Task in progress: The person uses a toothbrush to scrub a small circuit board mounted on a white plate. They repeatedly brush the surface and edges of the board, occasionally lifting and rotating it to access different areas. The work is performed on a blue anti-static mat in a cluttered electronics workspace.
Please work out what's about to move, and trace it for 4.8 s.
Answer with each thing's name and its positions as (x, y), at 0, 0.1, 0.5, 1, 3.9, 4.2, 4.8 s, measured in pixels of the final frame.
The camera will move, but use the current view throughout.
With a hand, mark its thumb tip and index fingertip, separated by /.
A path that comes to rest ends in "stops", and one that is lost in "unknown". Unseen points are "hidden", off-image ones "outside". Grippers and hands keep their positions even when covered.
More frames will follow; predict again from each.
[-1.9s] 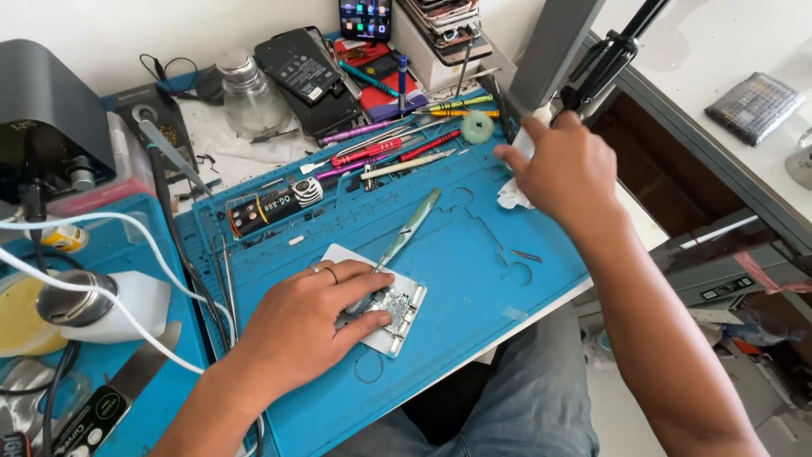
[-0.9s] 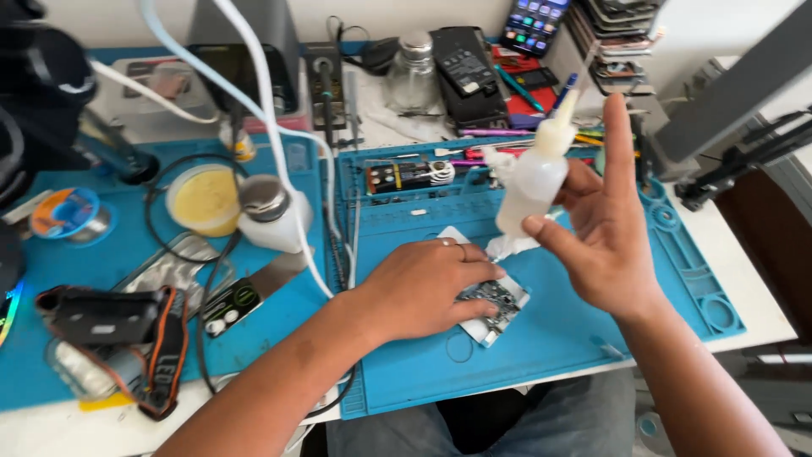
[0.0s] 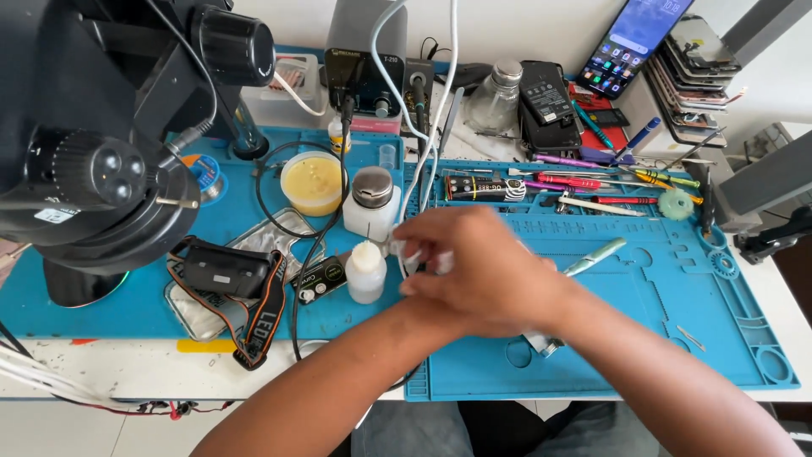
pale green and white toothbrush: (577, 267) (577, 267) (577, 267) (597, 258) outside outside (607, 311)
circuit board on white holder plate: (539, 335) (546, 326) (536, 310) (532, 305) (521, 328) (521, 328) (528, 339)
crumpled white tissue: (419, 251) (429, 245) (557, 178) stops
left hand: (553, 314)/(542, 281) (558, 315)/(545, 285) (552, 324)/(557, 296) (532, 347)/(573, 247) outside (573, 445)/(537, 373) (563, 387)/(536, 293)
right hand: (411, 282)/(399, 242) (440, 266)/(427, 225) (618, 183)/(617, 146) (608, 255)/(591, 247) outside outside (646, 316)/(621, 298)

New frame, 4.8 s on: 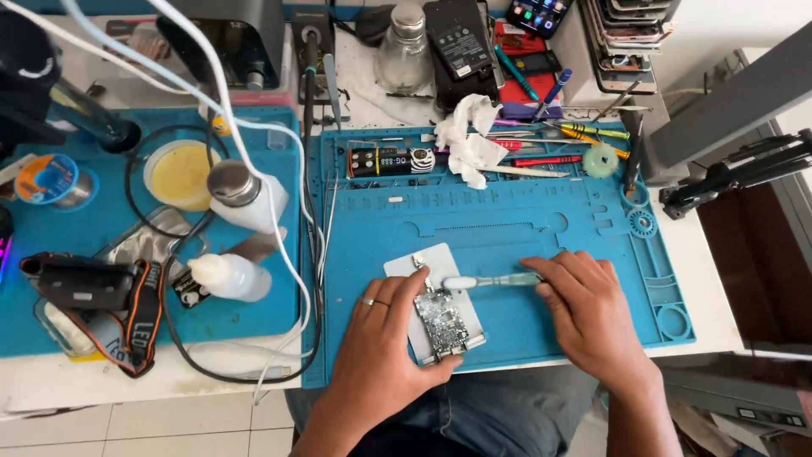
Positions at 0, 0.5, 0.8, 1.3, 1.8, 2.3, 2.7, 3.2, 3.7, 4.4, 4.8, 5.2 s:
pale green and white toothbrush: (507, 279) (483, 285) (480, 289) (484, 286) (500, 281) (476, 256) (489, 231) (486, 240) (488, 231) (477, 271) (495, 245) (491, 273)
circuit board on white holder plate: (436, 308) (442, 310) (444, 307) (442, 311) (438, 294) (444, 286) stops
left hand: (458, 357)/(428, 271) (472, 362)/(418, 264) (473, 356)/(415, 269) (475, 360)/(419, 270) (472, 354)/(421, 264) (489, 349)/(427, 246) (495, 351)/(433, 245) (498, 349)/(445, 268) (502, 349)/(444, 274) (494, 344)/(445, 272) stops
right hand: (540, 284)/(522, 265) (506, 254)/(519, 285) (511, 252)/(520, 277) (517, 250)/(527, 279) (528, 242)/(541, 273) (500, 212)/(510, 239) (506, 201)/(514, 225) (497, 209)/(509, 226) (502, 204)/(514, 224) (490, 224)/(508, 240) (504, 214)/(521, 233) (499, 227)/(517, 240)

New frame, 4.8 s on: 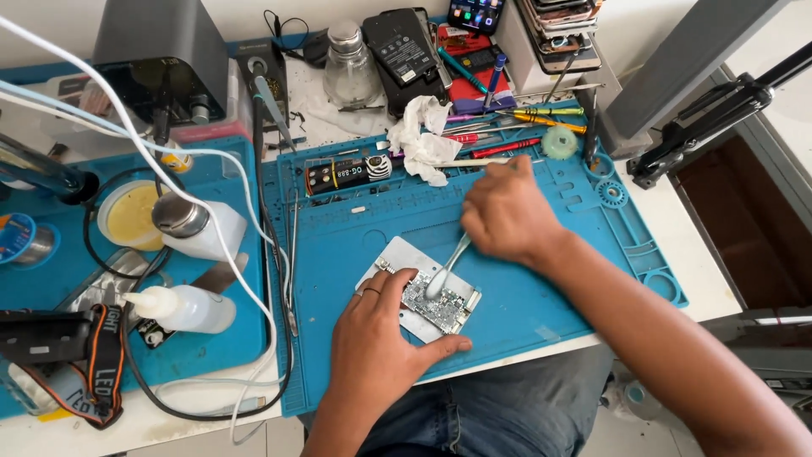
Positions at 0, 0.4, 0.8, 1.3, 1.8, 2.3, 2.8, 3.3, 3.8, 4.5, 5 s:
pale green and white toothbrush: (462, 245) (461, 273) (475, 247) (463, 268) (456, 280) (460, 244) (449, 232) (440, 242) (441, 259) (452, 247) (463, 236)
left hand: (470, 343)/(413, 276) (470, 345)/(414, 277) (468, 349)/(414, 276) (468, 347)/(413, 276) (467, 347)/(414, 277) (467, 347)/(413, 275) (468, 346)/(411, 275) (469, 351)/(386, 242) stops
right hand: (465, 212)/(486, 229) (460, 226)/(483, 236) (471, 213)/(492, 226) (464, 221)/(484, 232) (453, 230)/(472, 242) (457, 210)/(476, 222) (454, 203)/(474, 218) (445, 210)/(467, 226) (447, 215)/(466, 227) (456, 214)/(474, 232) (465, 207)/(485, 224)

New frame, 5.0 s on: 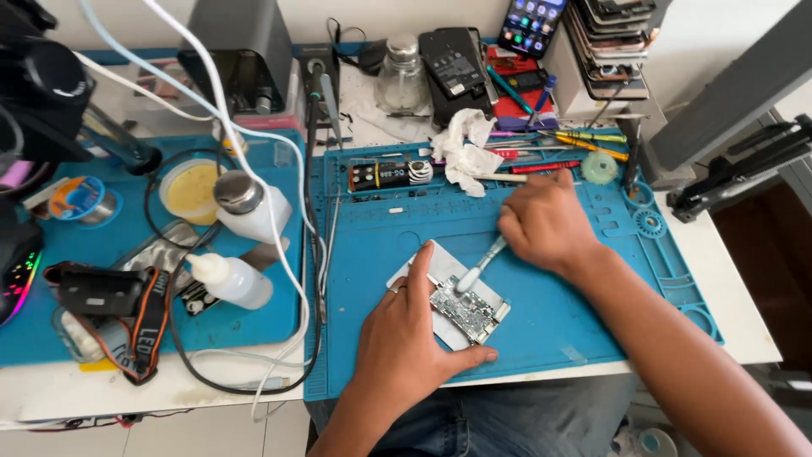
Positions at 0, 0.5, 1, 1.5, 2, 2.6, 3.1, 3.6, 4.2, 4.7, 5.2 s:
pale green and white toothbrush: (497, 245) (494, 266) (493, 280) (505, 265) (513, 251) (500, 250) (484, 286) (489, 246) (472, 264) (480, 245) (491, 232)
right hand: (503, 216)/(520, 235) (498, 226)/(516, 241) (493, 237)/(512, 250) (503, 232)/(521, 247) (511, 221)/(529, 239) (503, 219)/(521, 235) (487, 237)/(505, 249) (496, 219)/(511, 234) (479, 228)/(500, 243) (490, 217)/(505, 234) (511, 204)/(526, 226)

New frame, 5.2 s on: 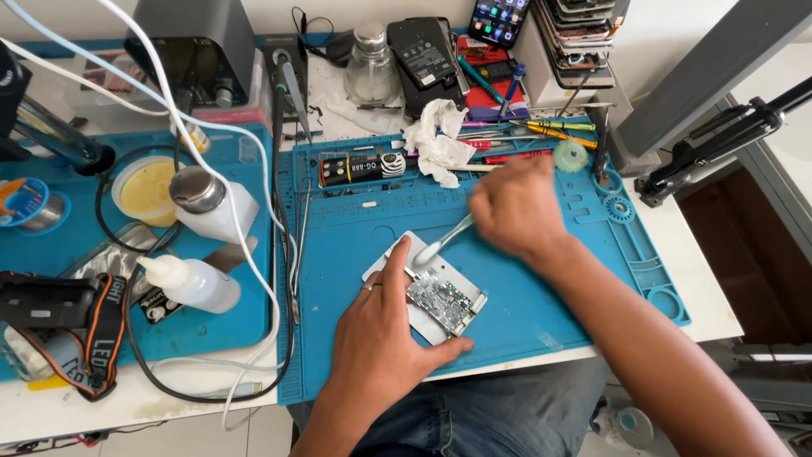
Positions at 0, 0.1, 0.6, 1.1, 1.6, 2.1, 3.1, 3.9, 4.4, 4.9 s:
pale green and white toothbrush: (464, 225) (488, 207) (494, 220) (446, 273) (453, 257) (468, 240) (448, 251) (466, 232) (469, 236) (443, 265)
right hand: (483, 196)/(498, 217) (509, 177)/(525, 202) (507, 184)/(511, 207) (458, 222)/(468, 233) (457, 214)/(476, 230) (474, 205)/(491, 223) (458, 213)/(475, 228) (467, 201)/(486, 223) (469, 203)/(490, 222) (450, 218)/(472, 238)

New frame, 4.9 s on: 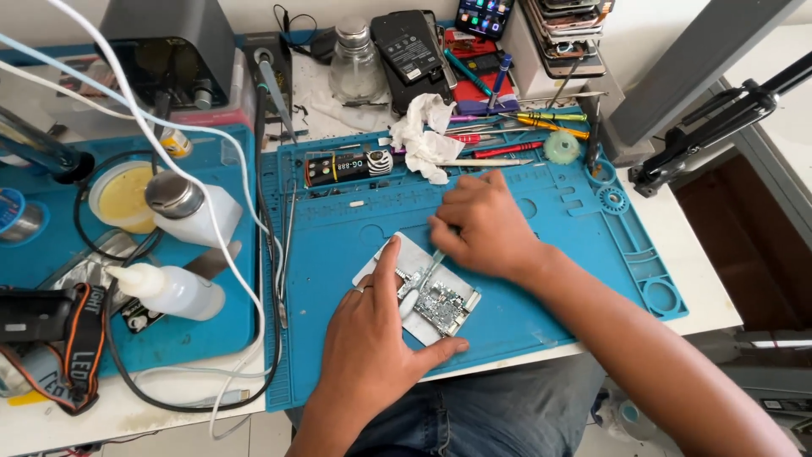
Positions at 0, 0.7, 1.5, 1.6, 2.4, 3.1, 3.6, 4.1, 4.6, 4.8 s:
pale green and white toothbrush: (435, 260) (434, 262) (462, 225) (463, 222) (455, 233) (461, 228) (471, 228) (501, 201) (513, 182) (509, 187)
circuit board on white holder plate: (419, 291) (420, 291) (419, 289) (419, 288) (416, 291) (424, 285) (424, 284) (422, 292) (436, 353) (399, 369)
left hand: (470, 345)/(393, 235) (469, 345)/(394, 235) (469, 344)/(395, 234) (469, 344)/(394, 234) (470, 345)/(393, 234) (464, 335)/(418, 262) (464, 334)/(419, 264) (462, 339)/(418, 272) (411, 428)/(415, 318) (327, 380)/(380, 346)
right hand: (441, 213)/(465, 232) (438, 213)/(460, 231) (461, 190)/(486, 213) (460, 188)/(485, 212) (450, 201)/(483, 213) (457, 193)/(492, 206) (468, 191)/(510, 205) (491, 172)/(530, 194) (518, 139)/(552, 183) (513, 144)/(540, 183)

